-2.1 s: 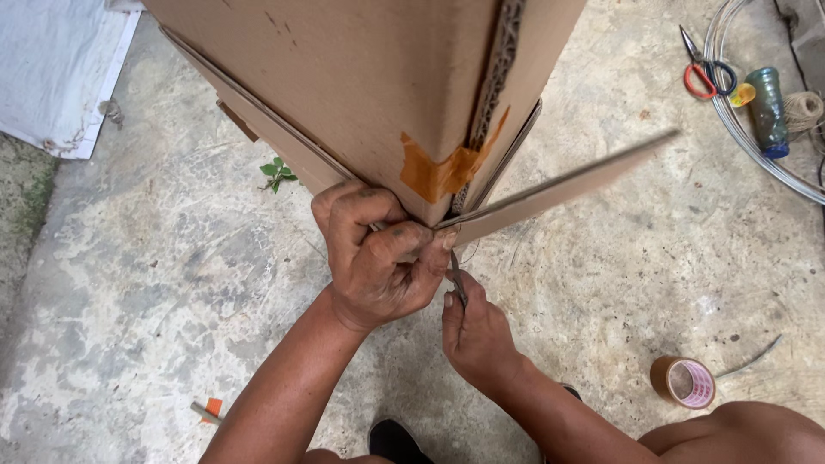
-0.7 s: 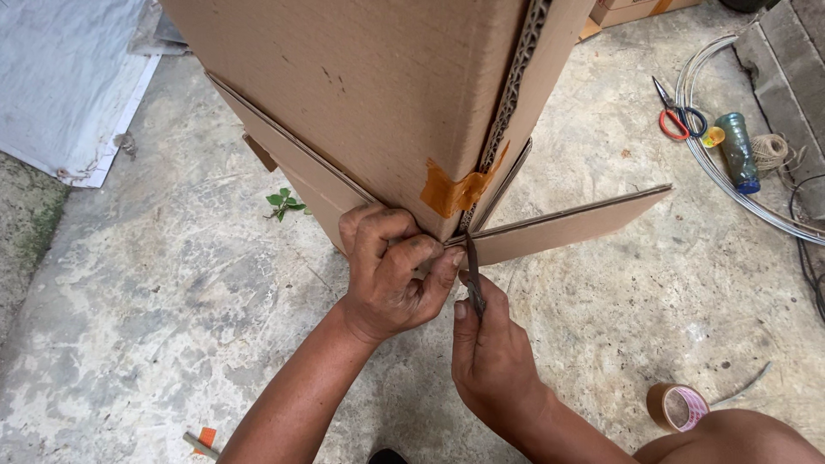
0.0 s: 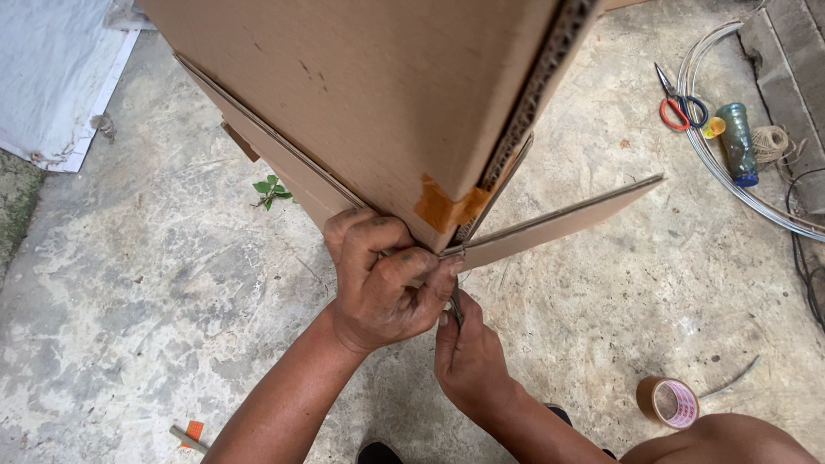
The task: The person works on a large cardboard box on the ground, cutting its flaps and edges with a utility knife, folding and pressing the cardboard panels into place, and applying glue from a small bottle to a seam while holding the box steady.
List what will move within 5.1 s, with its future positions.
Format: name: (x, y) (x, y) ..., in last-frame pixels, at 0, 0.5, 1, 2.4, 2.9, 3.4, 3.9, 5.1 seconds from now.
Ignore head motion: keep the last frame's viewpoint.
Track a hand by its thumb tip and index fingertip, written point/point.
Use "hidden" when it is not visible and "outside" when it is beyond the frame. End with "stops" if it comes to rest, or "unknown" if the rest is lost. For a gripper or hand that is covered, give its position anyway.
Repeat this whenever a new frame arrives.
tall cardboard box: (387, 116) (419, 122) (424, 106) (422, 72) (415, 77) (334, 78) (313, 48) (291, 64)
utility knife: (456, 307) (442, 305) (459, 358) (474, 328) stops
left hand: (462, 262)/(430, 267) (472, 275)/(441, 278) (476, 274)/(449, 276) (391, 290)/(284, 195) (403, 257)/(333, 209) (336, 331)/(192, 229) outside outside
right hand: (441, 321)/(453, 287) (449, 336)/(455, 310) (473, 362)/(471, 351) (519, 67)/(479, 72) (522, 67)/(484, 68) (479, 234)/(563, 149) (271, 294)/(400, 177) (259, 270)/(341, 200)

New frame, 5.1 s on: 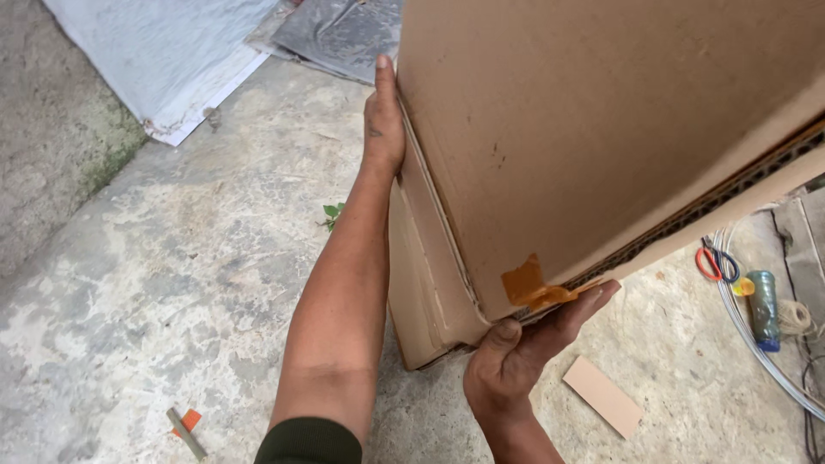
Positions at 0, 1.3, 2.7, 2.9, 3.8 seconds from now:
tall cardboard box: (541, 174) (543, 193) (538, 180) (531, 178) (523, 193)
left hand: (382, 62)/(411, 80) (385, 73)/(410, 75) (381, 83)/(416, 100) (376, 83)/(410, 116) (377, 87)/(403, 132)
right hand: (506, 321)/(596, 292) (488, 340)/(587, 309) (493, 318)/(588, 290) (494, 316)/(585, 287) (507, 322)/(576, 291)

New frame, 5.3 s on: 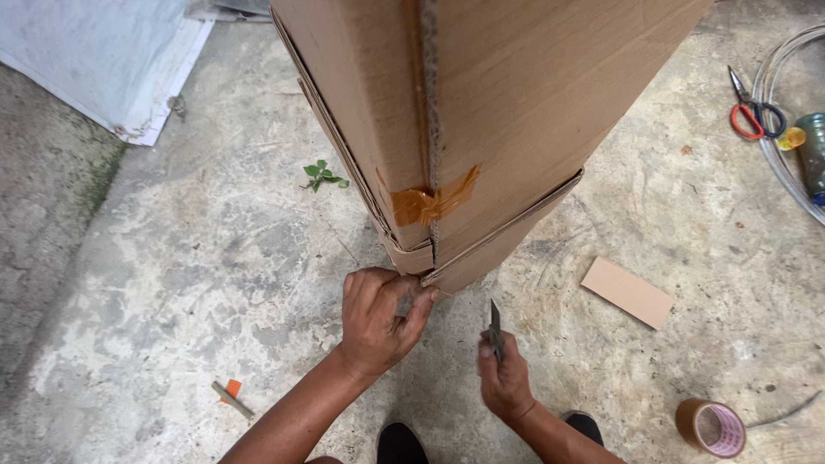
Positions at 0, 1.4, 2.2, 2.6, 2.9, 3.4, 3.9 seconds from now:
tall cardboard box: (451, 129) (452, 152) (436, 137) (430, 125) (439, 137) (465, 130) (456, 108)
utility knife: (496, 338) (450, 295) (447, 290) (448, 287) (450, 292) (445, 302) (465, 292)
left hand: (430, 295)/(413, 287) (428, 282)/(419, 275) (412, 275)/(402, 275) (409, 275)/(399, 275) (412, 277)/(404, 276) (429, 279)/(418, 273) (433, 273)/(414, 270)
right hand: (484, 347)/(480, 335) (447, 306)/(445, 293) (430, 296)/(432, 286) (430, 295)/(431, 288) (434, 300)/(435, 290) (444, 314)/(444, 303) (457, 296)/(450, 286)

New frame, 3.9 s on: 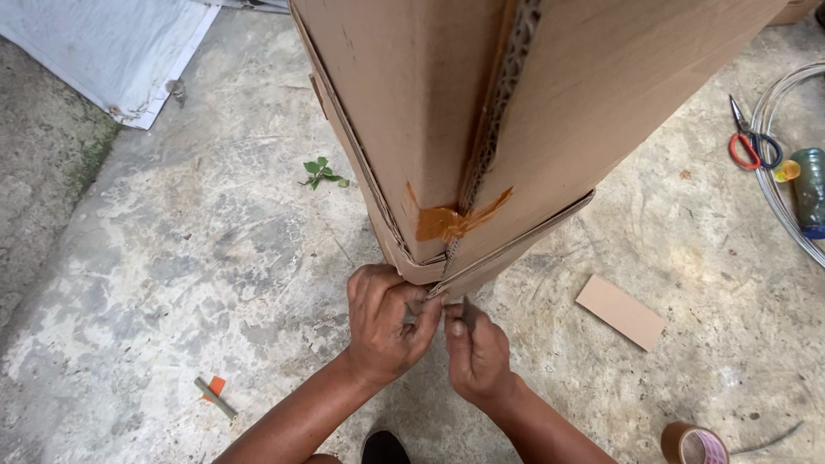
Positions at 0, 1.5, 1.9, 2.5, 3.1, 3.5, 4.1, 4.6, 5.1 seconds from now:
tall cardboard box: (477, 129) (483, 162) (476, 151) (463, 152) (480, 158) (476, 164) (470, 178) stops
utility knife: (467, 313) (443, 314) (473, 347) (504, 381) (517, 374) (519, 372) stops
left hand: (440, 297)/(421, 294) (427, 296)/(419, 300) (398, 305)/(387, 304) (409, 318)/(409, 307) (429, 316)/(422, 306) (428, 318)/(425, 311) (432, 314)/(429, 309) stops
right hand: (461, 320)/(454, 309) (439, 317)/(440, 311) (440, 328)/(439, 318) (493, 365)/(501, 353) (507, 358)/(520, 340) (510, 321)/(538, 312) (503, 280)/(552, 259) (433, 311)/(510, 279) (432, 309)/(510, 275)

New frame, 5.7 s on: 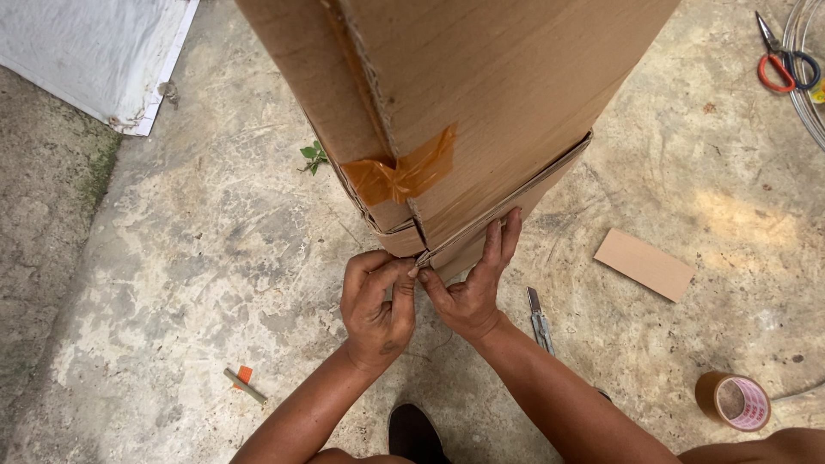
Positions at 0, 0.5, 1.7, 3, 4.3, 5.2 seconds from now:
tall cardboard box: (445, 122) (445, 127) (429, 76) (441, 26) (413, 14) (361, 22)
left hand: (414, 271)/(409, 263) (413, 264)/(395, 263) (405, 263)/(338, 220) (407, 246)/(350, 210) outside/(255, 8) (153, 194)/(149, 136)
right hand: (418, 270)/(495, 226) (411, 280)/(494, 228) (599, 121)/(628, 95) (595, 77)/(554, 41) (448, 131)/(473, 116) outside

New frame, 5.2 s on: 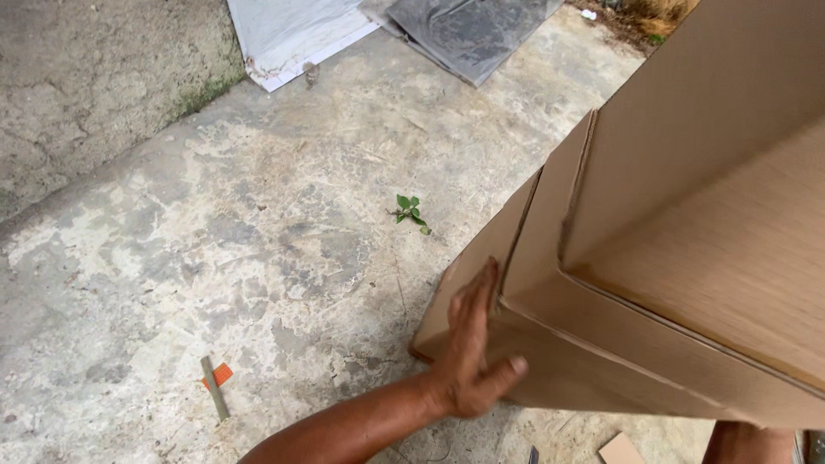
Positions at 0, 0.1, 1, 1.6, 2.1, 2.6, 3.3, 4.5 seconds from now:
tall cardboard box: (644, 258) (625, 239) (672, 238) (728, 270) outside (765, 366) (740, 381) (737, 380)
utility knife: (534, 455) (534, 455) (534, 455) (534, 455) (534, 455) (534, 455) outside (554, 380)
left hand: (522, 363)/(485, 267) (520, 397)/(487, 292) (562, 179)/(565, 176) (574, 215)/(550, 179) outside/(662, 342) outside/(600, 345) outside/(591, 385) outside/(570, 400)
right hand: outside/(780, 284) (818, 275)/(759, 246) (820, 367)/(805, 318) outside outside outside outside outside

